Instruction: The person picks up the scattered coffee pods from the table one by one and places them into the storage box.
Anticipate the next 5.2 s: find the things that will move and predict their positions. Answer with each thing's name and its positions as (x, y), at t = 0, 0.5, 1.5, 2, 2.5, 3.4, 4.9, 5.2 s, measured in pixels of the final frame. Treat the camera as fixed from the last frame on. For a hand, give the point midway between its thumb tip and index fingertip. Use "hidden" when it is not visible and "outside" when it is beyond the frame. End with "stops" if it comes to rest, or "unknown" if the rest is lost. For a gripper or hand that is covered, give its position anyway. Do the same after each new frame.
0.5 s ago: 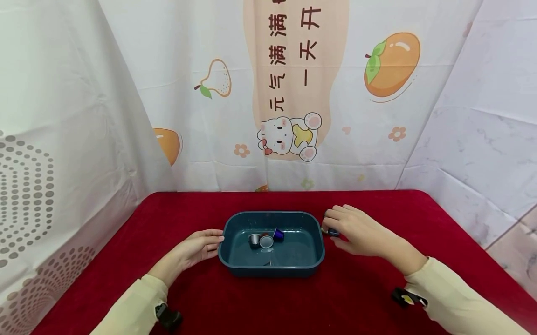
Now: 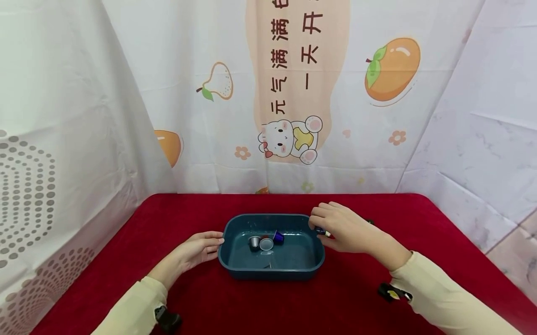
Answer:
light blue coffee pod: (320, 231) (311, 226) (280, 218) (266, 213) (262, 219) (264, 234) stops
right hand: (315, 238) (306, 235) (272, 229) (257, 222) (255, 227) (260, 245) (284, 242) (292, 243)

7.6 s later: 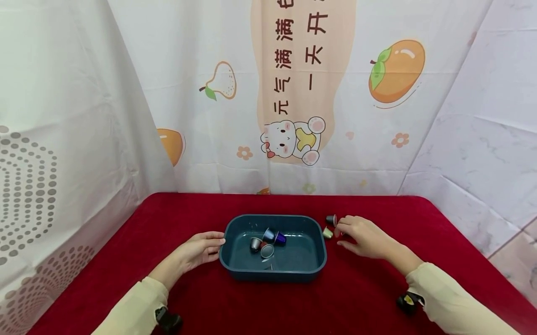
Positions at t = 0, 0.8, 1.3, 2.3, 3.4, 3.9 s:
yellow-green coffee pod: hidden (347, 230) (348, 228) (345, 231) (340, 227) (336, 223)
right hand: (338, 244) (341, 239) (344, 237) (340, 237) (334, 233) (328, 232)

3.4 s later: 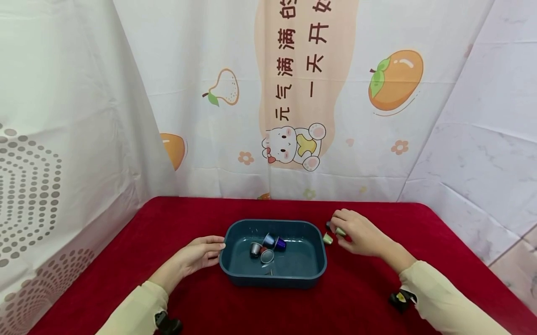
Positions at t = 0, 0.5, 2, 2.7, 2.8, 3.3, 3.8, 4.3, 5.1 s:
yellow-green coffee pod: (340, 232) (336, 228) (302, 221) (287, 222) (285, 222) (272, 220) (259, 222) (257, 229) (256, 245)
right hand: (334, 239) (329, 237) (294, 229) (279, 230) (277, 229) (265, 226) (252, 229) (252, 235) (263, 238)

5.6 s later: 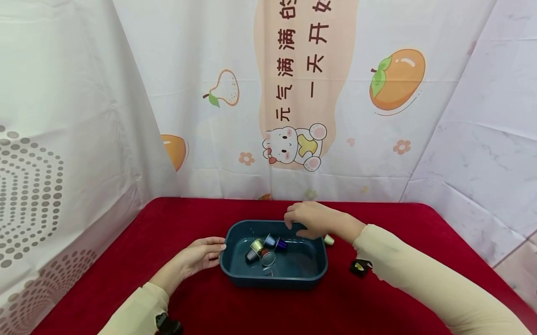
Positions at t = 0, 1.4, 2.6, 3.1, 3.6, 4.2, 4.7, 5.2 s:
yellow-green coffee pod: (329, 240) (329, 240) (330, 239) (336, 240) (340, 240) stops
right hand: (292, 236) (325, 237) (324, 244) (328, 246) (333, 247) stops

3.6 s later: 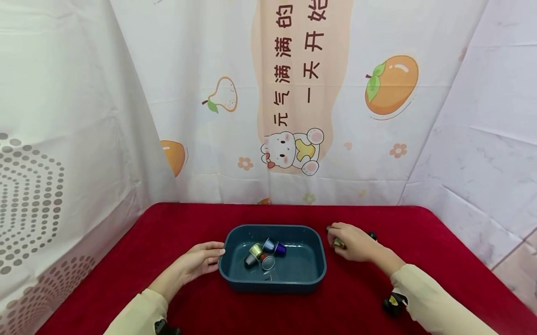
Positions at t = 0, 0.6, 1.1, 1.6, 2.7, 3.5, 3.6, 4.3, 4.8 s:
yellow-green coffee pod: (338, 243) (338, 244) (339, 242) (339, 241) (324, 241) (313, 238) (310, 239) (297, 236) (284, 240)
right hand: (331, 250) (333, 251) (333, 251) (333, 249) (319, 249) (307, 248) (304, 247) (293, 246) (283, 250)

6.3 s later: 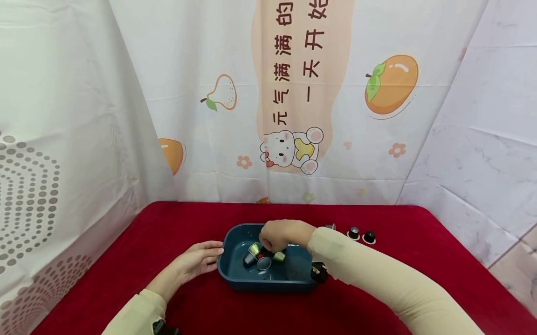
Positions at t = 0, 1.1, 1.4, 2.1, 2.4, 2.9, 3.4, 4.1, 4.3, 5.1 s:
right hand: (271, 251) (297, 258) (309, 261) (340, 263) (360, 265) (374, 260) (373, 251) (370, 240) stops

